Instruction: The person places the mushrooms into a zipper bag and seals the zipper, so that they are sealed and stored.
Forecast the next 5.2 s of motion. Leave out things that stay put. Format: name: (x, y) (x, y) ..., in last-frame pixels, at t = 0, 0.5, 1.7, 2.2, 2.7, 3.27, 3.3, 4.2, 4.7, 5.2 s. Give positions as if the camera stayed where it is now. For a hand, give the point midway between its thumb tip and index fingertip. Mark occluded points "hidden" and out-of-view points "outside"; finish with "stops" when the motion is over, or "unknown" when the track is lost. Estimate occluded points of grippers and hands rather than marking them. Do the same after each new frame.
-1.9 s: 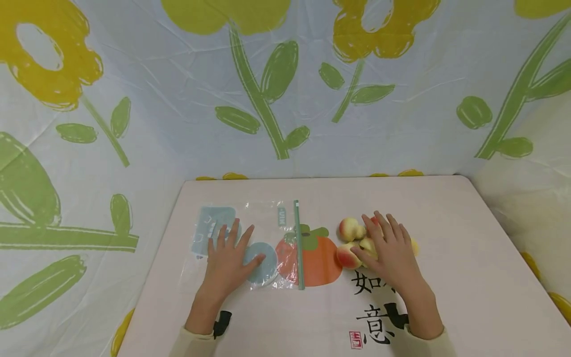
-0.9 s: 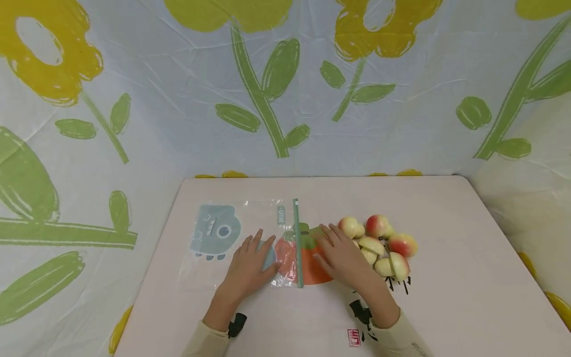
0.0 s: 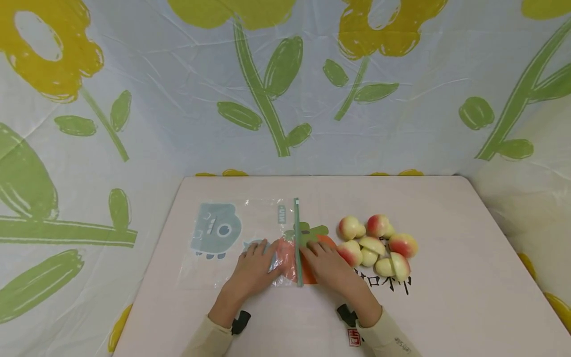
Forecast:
left hand: (282, 256) (288, 252) (276, 254) (266, 249) (261, 248) (252, 241) (252, 241) (254, 242) (262, 245) (263, 244)
right hand: (307, 256) (302, 256) (306, 259) (307, 257) (307, 258) (305, 258) (305, 258) (304, 260) (302, 258) (318, 247)

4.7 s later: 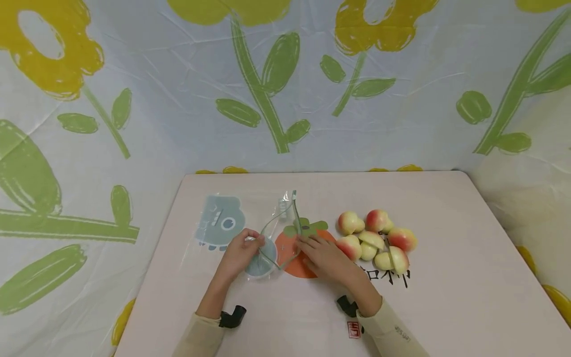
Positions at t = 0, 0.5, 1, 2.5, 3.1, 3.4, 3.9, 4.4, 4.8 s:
red-capped toy mushroom: (401, 239) (401, 239) hidden (402, 239) (403, 237) (402, 233) (370, 219) (339, 217) (314, 222)
right hand: (301, 252) (317, 241) (373, 228) (407, 234) (411, 231) (410, 227) (376, 215) (344, 215) (317, 220)

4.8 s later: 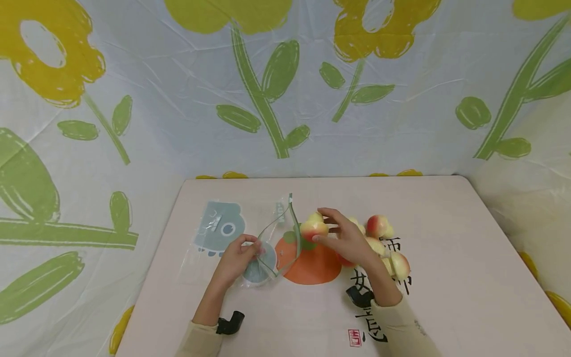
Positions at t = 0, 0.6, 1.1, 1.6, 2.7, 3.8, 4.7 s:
red-capped toy mushroom: (314, 227) (292, 237) (290, 238) (282, 238) (268, 237) stops
right hand: (317, 225) (294, 235) (292, 234) (293, 235) (286, 240) (316, 235) (368, 236)

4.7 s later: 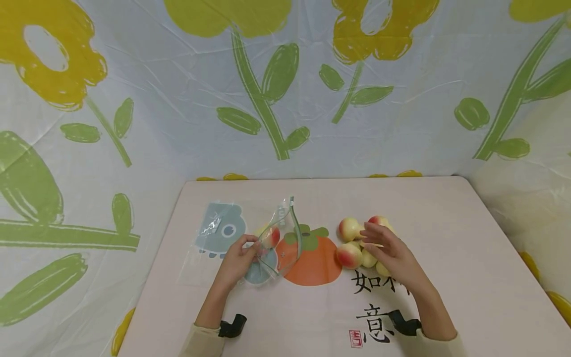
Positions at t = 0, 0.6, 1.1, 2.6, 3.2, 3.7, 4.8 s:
red-capped toy mushroom: (385, 269) (385, 269) (392, 266) (373, 250) (327, 231) (303, 229) (286, 237)
right hand: (368, 237) (404, 244) (400, 259) (385, 245) (337, 227) (309, 225) (293, 233)

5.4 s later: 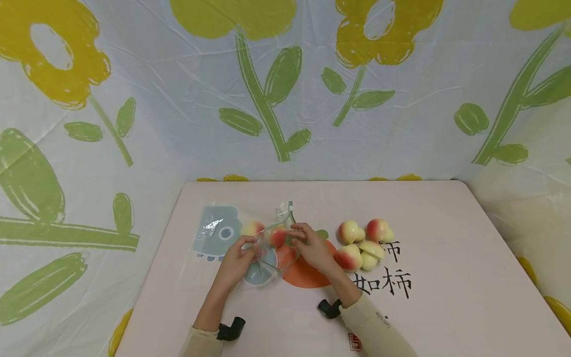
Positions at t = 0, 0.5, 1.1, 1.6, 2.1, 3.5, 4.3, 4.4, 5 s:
right hand: (292, 235) (288, 239) (296, 237) (313, 231) (348, 224) (395, 228) stops

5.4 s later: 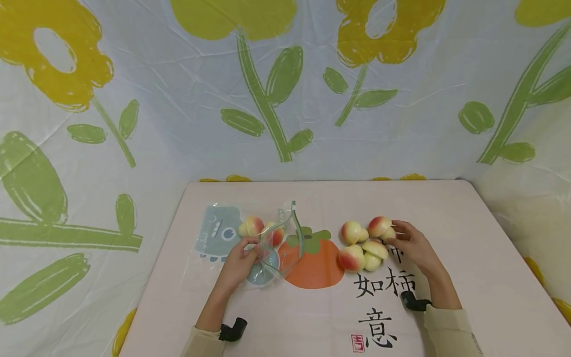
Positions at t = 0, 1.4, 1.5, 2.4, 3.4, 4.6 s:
red-capped toy mushroom: (382, 228) (358, 219) (351, 220) (298, 237) (283, 239) (271, 240)
right hand: (391, 230) (369, 221) (362, 222) (304, 236) (291, 240) (284, 240)

